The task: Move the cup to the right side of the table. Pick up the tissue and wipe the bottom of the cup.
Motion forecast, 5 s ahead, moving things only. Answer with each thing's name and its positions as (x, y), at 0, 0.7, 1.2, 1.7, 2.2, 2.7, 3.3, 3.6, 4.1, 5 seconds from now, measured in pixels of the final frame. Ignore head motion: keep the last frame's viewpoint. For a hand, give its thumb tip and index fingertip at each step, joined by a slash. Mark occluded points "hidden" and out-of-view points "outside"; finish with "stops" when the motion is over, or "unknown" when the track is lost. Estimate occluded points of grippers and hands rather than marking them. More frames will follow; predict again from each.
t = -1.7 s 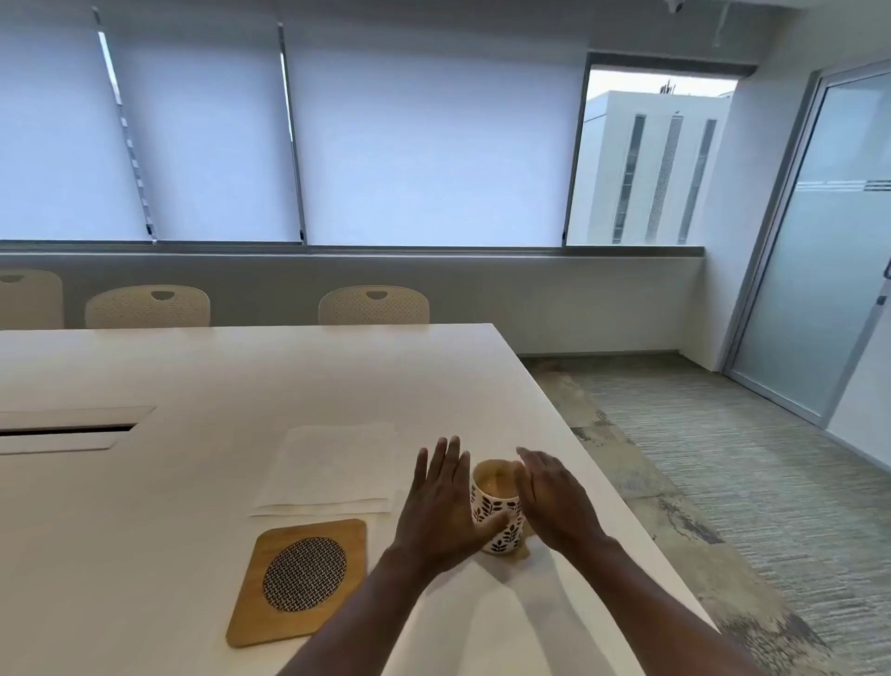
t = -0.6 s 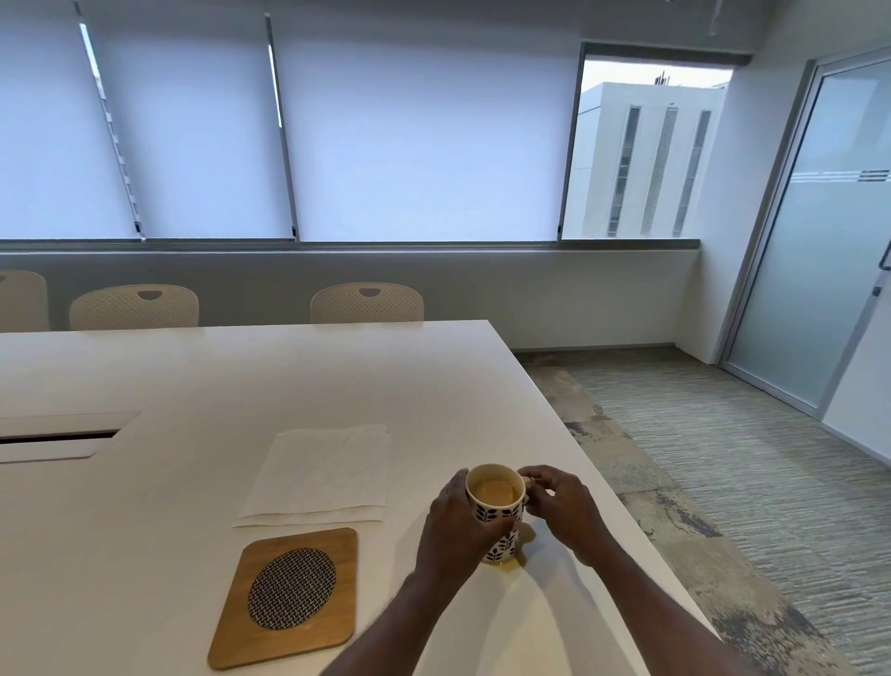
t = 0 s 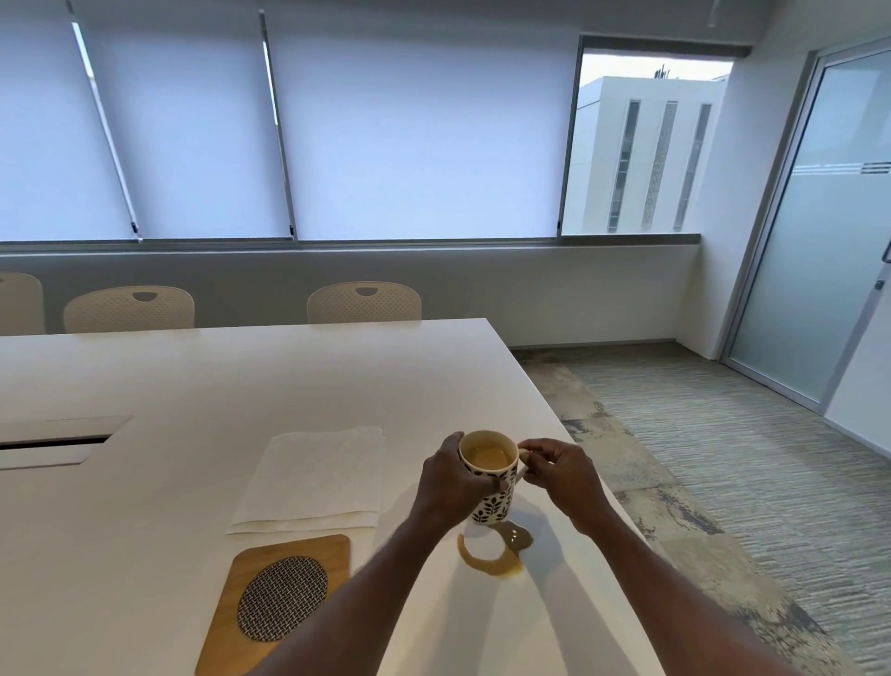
leaf-patterned mug: (490, 477) (481, 426) stops
left hand: (507, 478)/(476, 440) (490, 431)/(474, 405) (492, 431)/(478, 407) (492, 434)/(475, 408) (446, 438)/(420, 412) (321, 488)/(286, 478) (276, 490)/(245, 491) (277, 500)/(241, 497) (283, 483)/(247, 486) (251, 443)/(251, 447)
right hand: (520, 451)/(514, 447) (508, 411)/(502, 408) (509, 412)/(503, 409) (508, 416)/(503, 412) (535, 411)/(545, 396) (415, 440)/(411, 432) (311, 520)/(333, 500) (312, 516)/(333, 497) stops

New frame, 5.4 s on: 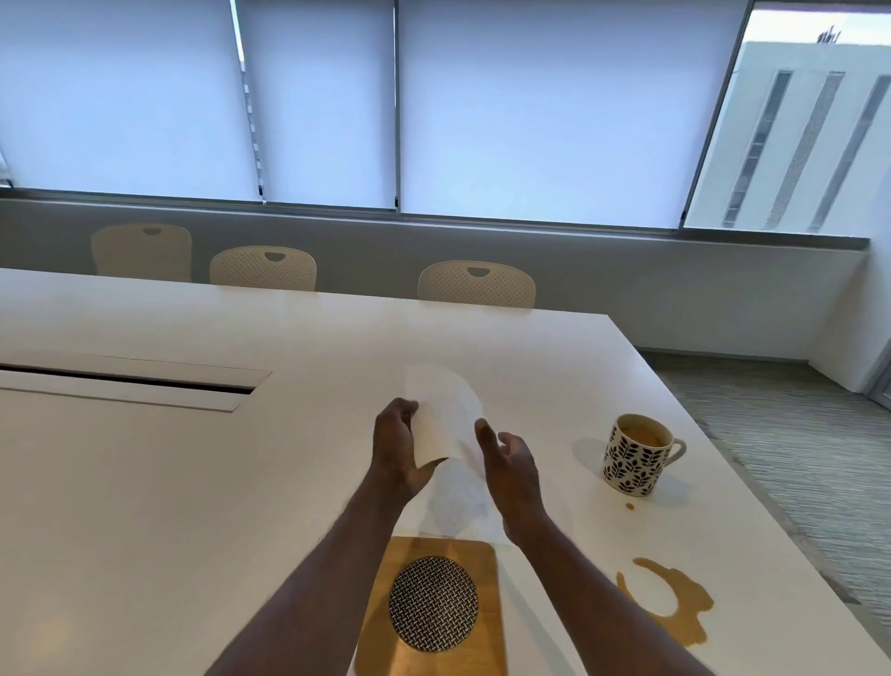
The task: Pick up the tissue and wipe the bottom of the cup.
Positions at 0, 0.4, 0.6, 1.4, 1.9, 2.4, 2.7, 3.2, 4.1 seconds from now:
leaf-patterned mug: (638, 454) (638, 454) (638, 454) (638, 454) (625, 463) (619, 462) (637, 449) (632, 445) (641, 454)
white paper tissue: (444, 415) (482, 414) (489, 422) (756, 409) (650, 418) (656, 417) (695, 429) (682, 432) (708, 477)
left hand: (424, 406)/(445, 403) (453, 428)/(463, 428) (462, 439)/(459, 449) (606, 440)/(595, 416) (621, 429)/(634, 444) (631, 422)/(642, 434) (625, 427)/(637, 438) (622, 427)/(632, 440) (679, 466)/(615, 394)
right hand: (476, 420)/(483, 439) (480, 426)/(477, 424) (510, 434)/(500, 417) (722, 469)/(738, 447) (653, 473)/(667, 433) (629, 469)/(662, 445) (651, 465)/(663, 455) (629, 463)/(647, 453) (707, 494)/(694, 470)

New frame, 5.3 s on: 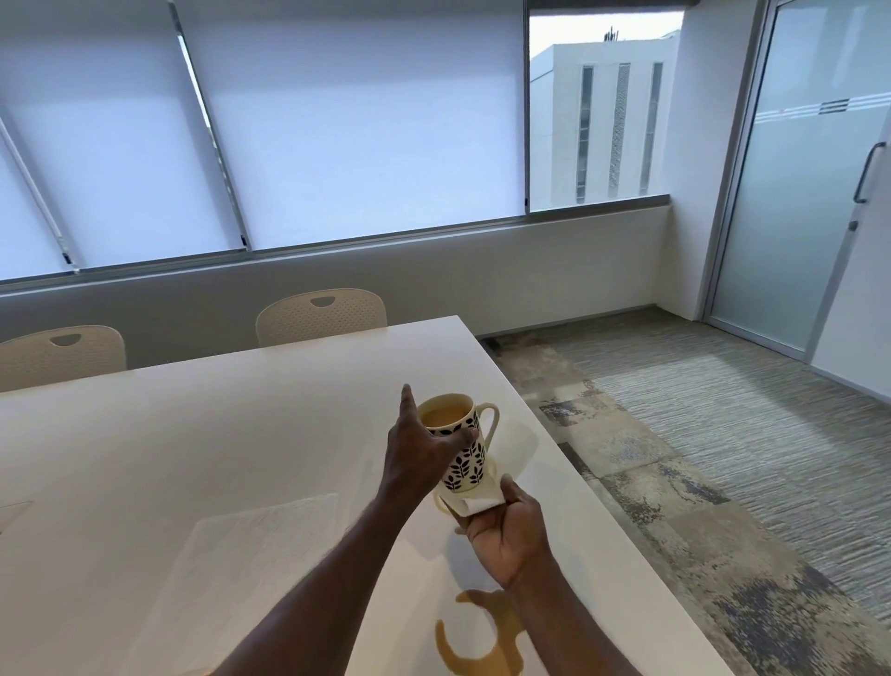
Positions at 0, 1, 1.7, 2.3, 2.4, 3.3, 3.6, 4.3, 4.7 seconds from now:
leaf-patterned mug: (457, 442) (459, 451) (456, 458) (455, 457) (446, 453) (450, 454) (437, 463) (418, 469) (394, 466)
white paper tissue: (480, 496) (470, 502) (501, 482) (469, 513) (464, 520) (455, 517) (470, 515) (491, 445) (458, 496)
left hand: (476, 432)/(408, 383) (483, 436)/(402, 378) (483, 444)/(394, 389) (481, 444)/(394, 384) (474, 442)/(386, 382) (478, 443)/(389, 380) (468, 451)/(376, 391) (445, 455)/(353, 399) (422, 454)/(333, 400)
right hand: (497, 476)/(464, 461) (481, 467)/(454, 450) (500, 473)/(475, 453) (472, 471)/(448, 452) (471, 477)/(446, 458) (461, 487)/(435, 468) (478, 506)/(454, 489) (511, 452)/(494, 436) (468, 471)/(445, 460)

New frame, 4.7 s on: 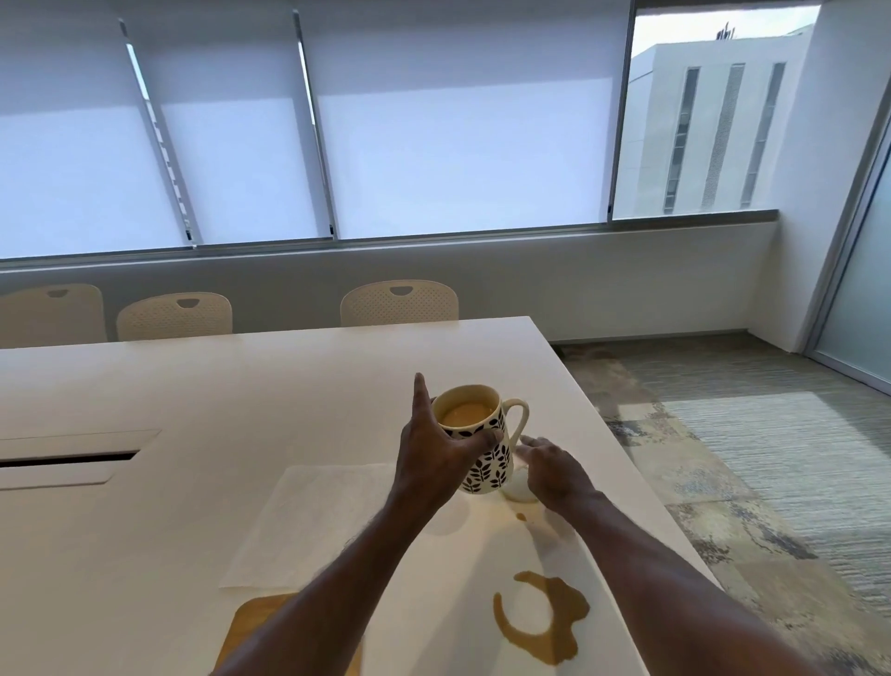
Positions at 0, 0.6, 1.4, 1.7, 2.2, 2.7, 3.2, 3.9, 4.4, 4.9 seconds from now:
leaf-patterned mug: (475, 438) (476, 442) (488, 449) (496, 454) (508, 467) (522, 476) (524, 464) stops
white paper tissue: (519, 486) (509, 496) (509, 544) (511, 566) (515, 588) (545, 591) (545, 591) (545, 591) (545, 591) (538, 599)
left hand: (499, 432)/(422, 373) (498, 438)/(423, 379) (513, 448)/(434, 380) (523, 452)/(444, 382) (536, 466)/(454, 392) (552, 483)/(493, 418) (553, 471)/(504, 418) (556, 466)/(511, 419) (555, 472)/(510, 423) (525, 497)/(516, 463)
right hand: (534, 462)/(511, 449) (527, 504)/(506, 480) (543, 574)/(512, 533) (544, 605)/(516, 553) (559, 562)/(545, 525) (563, 443)/(555, 443) (565, 442)/(559, 439) (566, 441)/(560, 438) (565, 446)/(560, 442) (544, 565)/(535, 546)

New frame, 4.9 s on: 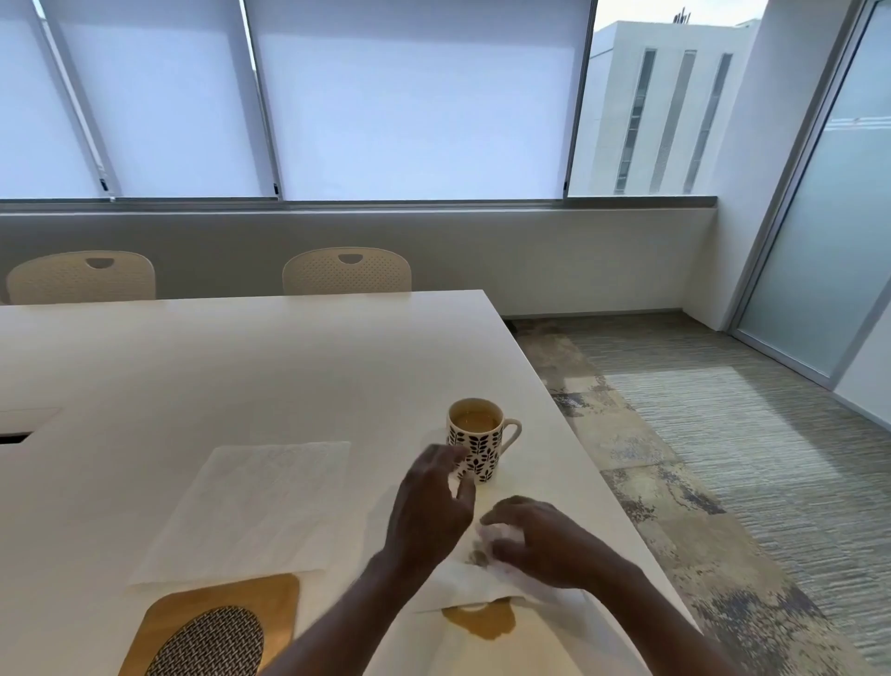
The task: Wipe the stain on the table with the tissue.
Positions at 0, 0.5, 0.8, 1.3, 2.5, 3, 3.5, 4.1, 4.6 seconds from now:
white paper tissue: (480, 574) (470, 591) (470, 597) (474, 609) (503, 570) (560, 551) (589, 533) (676, 542) (810, 600)
left hand: (470, 475)/(463, 441) (464, 592)/(467, 544) (461, 619)/(463, 563) (452, 624)/(456, 631) (500, 520)/(499, 523) (552, 542)/(566, 516) (595, 552)/(602, 527) (656, 526)/(668, 523) (787, 596)/(776, 579)
right hand: (487, 542)/(479, 522) (480, 599)/(470, 547) (485, 623)/(471, 564) (491, 615)/(483, 609) (524, 536)/(515, 512) (568, 547)/(567, 533) (600, 551)/(593, 529) (679, 538)/(665, 517) (798, 596)/(794, 575)

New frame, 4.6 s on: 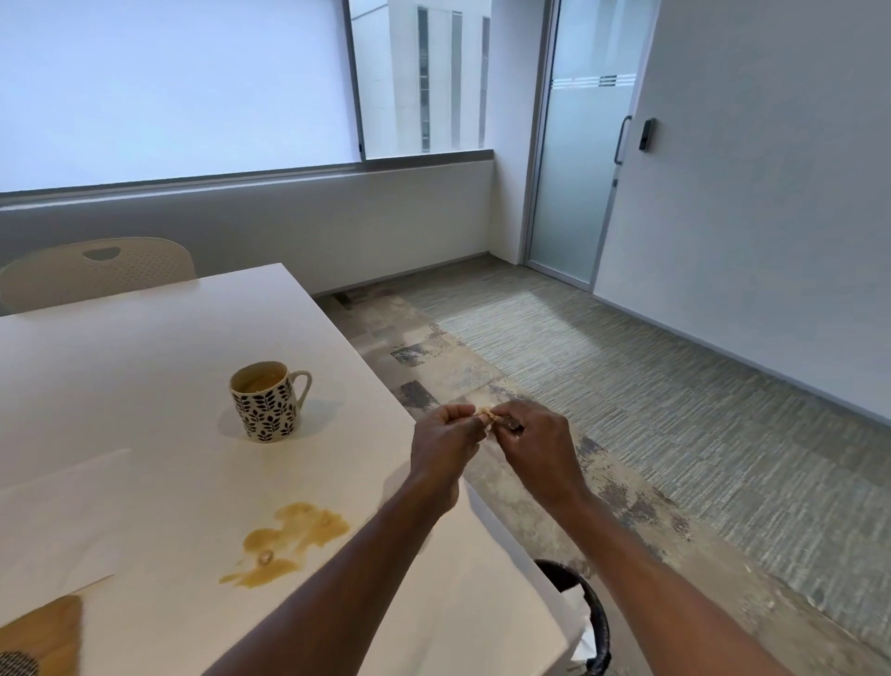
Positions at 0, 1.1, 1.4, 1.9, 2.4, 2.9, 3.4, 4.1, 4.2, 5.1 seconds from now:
white paper tissue: (487, 420) (577, 583) hidden hidden hidden hidden hidden hidden hidden hidden
white paper tissue: (49, 537) (49, 537) (49, 537) (49, 537) (49, 537) (49, 537) (76, 517) (211, 501) (226, 499) (284, 500)
left hand: (486, 425)/(483, 418) (537, 457)/(528, 433) (489, 447)/(483, 420) (350, 464)/(342, 435) (158, 523)/(148, 495) outside (11, 565)/outside (176, 541)/(167, 487) (191, 532)/(182, 487) (257, 517)/(247, 471)
right hand: (492, 423)/(490, 410) (556, 447)/(557, 421) (499, 446)/(495, 423) (369, 461)/(373, 429) (202, 504)/(222, 464) (59, 551)/(78, 506) (29, 562)/(41, 511) (186, 540)/(183, 489) (200, 538)/(197, 488) (265, 532)/(263, 465)

